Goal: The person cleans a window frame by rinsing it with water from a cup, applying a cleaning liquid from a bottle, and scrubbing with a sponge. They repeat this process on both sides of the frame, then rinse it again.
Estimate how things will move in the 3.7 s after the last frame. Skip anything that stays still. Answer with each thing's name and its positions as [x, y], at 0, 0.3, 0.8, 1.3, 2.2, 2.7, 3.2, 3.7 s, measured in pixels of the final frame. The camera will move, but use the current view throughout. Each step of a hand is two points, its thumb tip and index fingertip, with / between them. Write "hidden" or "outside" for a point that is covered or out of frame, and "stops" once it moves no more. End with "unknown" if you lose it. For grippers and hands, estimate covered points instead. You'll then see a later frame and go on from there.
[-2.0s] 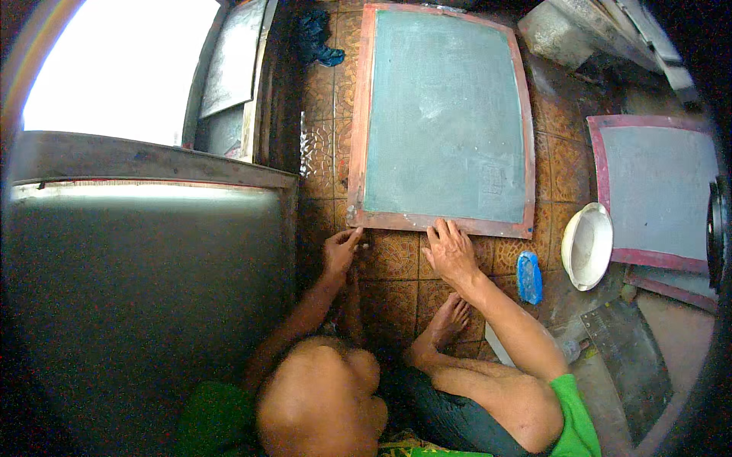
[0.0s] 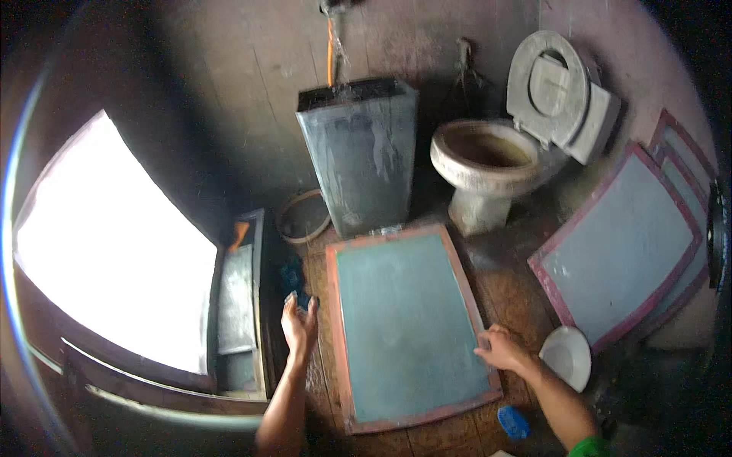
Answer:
reddish-brown plastic water cup: hidden [336, 95] [338, 103] [329, 109] hidden hidden hidden hidden
left hand: [310, 299]/[284, 291] [349, 113]/[333, 93] [374, 116]/[357, 115] [358, 116]/[347, 118] [394, 141]/[380, 121] [408, 159]/[394, 136] [346, 197]/[331, 180] [324, 362]/[312, 369]
right hand: [472, 348]/[480, 331] [460, 203]/[461, 184] outside outside [441, 400]/[456, 392] [424, 361]/[430, 343] [454, 418]/[455, 392] [474, 433]/[485, 429]

